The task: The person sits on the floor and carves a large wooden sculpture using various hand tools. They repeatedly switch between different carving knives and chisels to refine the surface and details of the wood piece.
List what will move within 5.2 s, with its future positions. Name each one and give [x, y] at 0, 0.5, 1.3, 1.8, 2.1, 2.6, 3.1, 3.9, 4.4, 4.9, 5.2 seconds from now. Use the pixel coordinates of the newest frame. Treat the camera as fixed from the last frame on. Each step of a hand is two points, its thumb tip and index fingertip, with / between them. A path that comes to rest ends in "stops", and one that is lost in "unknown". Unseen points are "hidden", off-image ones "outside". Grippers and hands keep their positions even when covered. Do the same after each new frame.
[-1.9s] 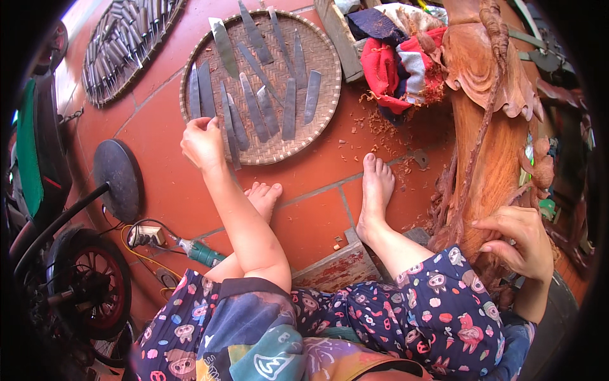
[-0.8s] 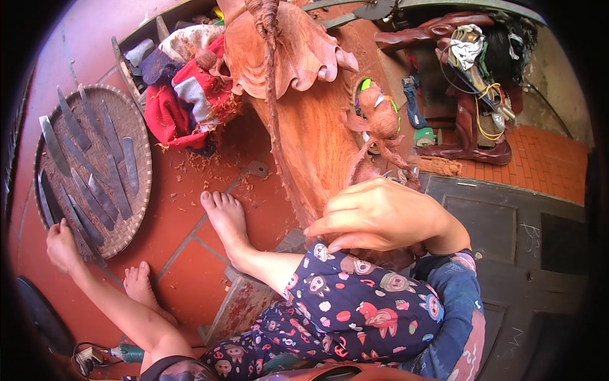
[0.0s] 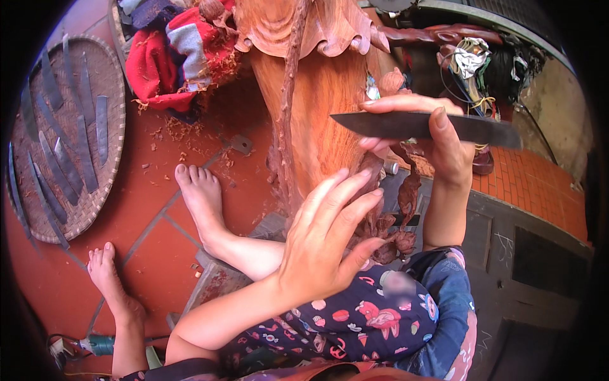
long wide pointed steel blade: [425, 127] [433, 112] [427, 102] [429, 108] [430, 106] [435, 122] [425, 130] [426, 127] [426, 122] [426, 105] [424, 103]
left hand: [378, 243]/[378, 187] [387, 227]/[401, 160] [399, 205]/[382, 115] [403, 202]/[386, 108] [401, 198]/[385, 106] [400, 227]/[401, 139] [396, 212]/[389, 121] [397, 219]/[387, 121] unknown
right hand: [434, 118]/[370, 107] [365, 125]/[357, 114] [363, 123]/[356, 113] [362, 116]/[356, 107] [367, 115]/[359, 107] [383, 121]/[371, 114] [368, 127]/[362, 114] [369, 126]/[364, 112] [369, 123]/[363, 111] [372, 106]/[366, 93] [371, 105]/[364, 90]

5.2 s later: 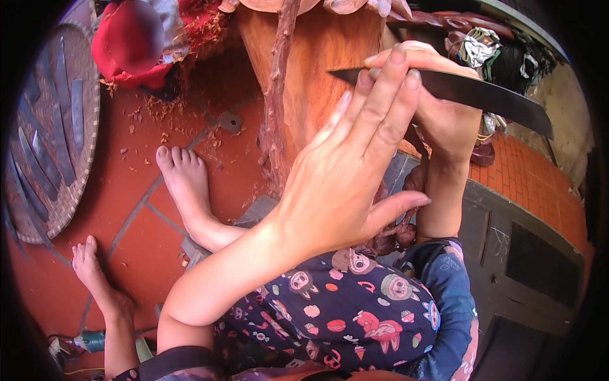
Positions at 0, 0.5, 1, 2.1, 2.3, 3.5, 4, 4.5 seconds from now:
long wide pointed steel blade: [443, 87] [445, 88] [447, 93] [449, 127] [428, 131] [443, 65] [395, 74] [372, 69]
right hand: [383, 82]/[376, 64] [388, 78]/[380, 61] [385, 83]/[378, 68] [409, 117]/[386, 92] [382, 120]/[370, 108] [372, 102]/[365, 91] [402, 31]/[385, 18] unknown

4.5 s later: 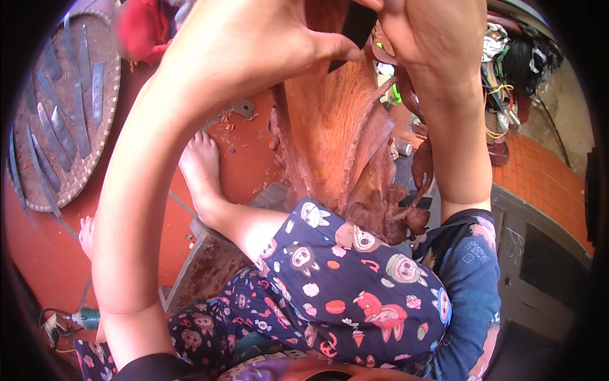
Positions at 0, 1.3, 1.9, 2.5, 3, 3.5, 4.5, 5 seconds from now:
long wide pointed steel blade: [358, 27] [336, 41] [339, 26] [356, 24] outside [469, 49] [440, 36] [487, 105]
left hand: [342, 44]/outside [342, 35]/[344, 2] [350, 34]/outside [346, 31]/[353, 6] [360, 56]/outside [391, 224]/[421, 167] [426, 146]/[413, 39] [419, 157]/[454, 75]

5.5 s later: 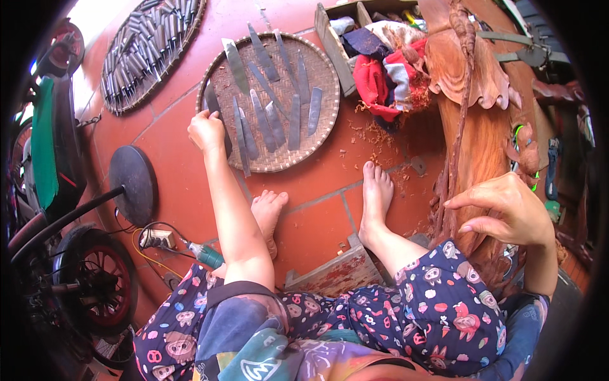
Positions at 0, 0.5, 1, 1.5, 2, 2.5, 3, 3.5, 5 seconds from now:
long wide pointed steel blade: [217, 116] [232, 132] stops
tapered angled-tip steel blade: [263, 54] [263, 54] [254, 48] [550, 217] [554, 194] [553, 178] [542, 204] [272, 59] [282, 74]
short pointed steel blade: [275, 124] [275, 124] [275, 124] [275, 124] [275, 124] [275, 124] [275, 124] hidden [534, 188]
left hand: [216, 113]/[209, 111] [278, 109]/[270, 112] [264, 62]/[254, 65] [475, 270]/[489, 232] [498, 289]/[518, 213] [516, 262]/[528, 178] [495, 234]/[509, 176] [268, 52]/[266, 53] [495, 300]/[523, 232]
right hand: [463, 236]/[455, 204] [466, 238]/[458, 209] [489, 237]/[484, 213] [511, 224]/[494, 200] [508, 180]/[513, 169] [496, 175]/[503, 158] [496, 219]/[498, 205] [461, 231]/[457, 208] [513, 180]/[509, 164]

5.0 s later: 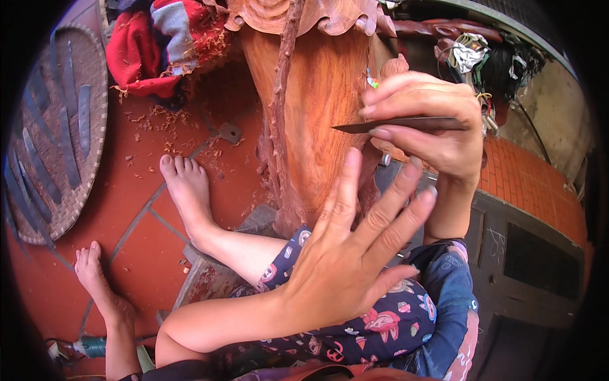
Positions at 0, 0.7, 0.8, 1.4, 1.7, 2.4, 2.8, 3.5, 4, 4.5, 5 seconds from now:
short pointed steel blade: [400, 125] [391, 106] [392, 106] [394, 86] [393, 100] [376, 122] [383, 84] [404, 74] [373, 109] [383, 94] [388, 68]
left hand: [399, 276]/[418, 201] [416, 228]/[405, 124] [417, 226]/[406, 123] [412, 210]/[402, 108] [417, 214]/[402, 107] [406, 222]/[380, 119] [414, 213]/[387, 97] [424, 225]/[415, 113] [397, 217]/[412, 136] [419, 197]/[398, 83] [420, 175]/[396, 63]
right hand: [382, 132]/[374, 112] [362, 116]/[360, 105] [360, 118]/[360, 107] [368, 91]/[363, 79] [363, 105]/[360, 92] [352, 118]/[348, 114] [356, 92]/[353, 79] [384, 76]/[377, 53] [358, 108]/[354, 95] [363, 90]/[355, 79] [371, 68]/[363, 50]

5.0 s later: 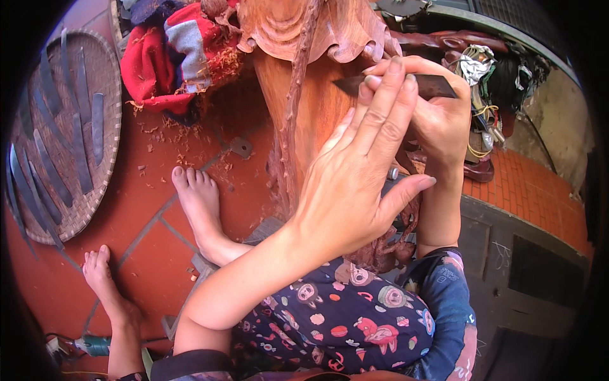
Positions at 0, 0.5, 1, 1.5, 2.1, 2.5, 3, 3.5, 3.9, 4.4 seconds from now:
short pointed steel blade: [396, 86] [386, 112] [394, 102] [411, 77] [422, 106] [390, 103] [400, 90] [394, 91] [405, 76] [396, 89]
left hand: [423, 195]/[402, 87] [420, 196]/[397, 90] [416, 199]/[405, 101] [422, 197]/[428, 98] [395, 231]/[410, 164] [410, 212]/[423, 130] [419, 196]/[414, 98] [410, 199]/[402, 95] [418, 185]/[405, 75] [413, 184]/[413, 89]
right hand: [378, 90]/[371, 72] [376, 100]/[364, 82] [382, 98]/[374, 90] [397, 87]/[386, 69] [402, 105]/[403, 87] [378, 107]/[376, 97] [381, 92]/[376, 77] [380, 88]/[375, 71] [387, 77]/[383, 64] [393, 89]/[385, 71]

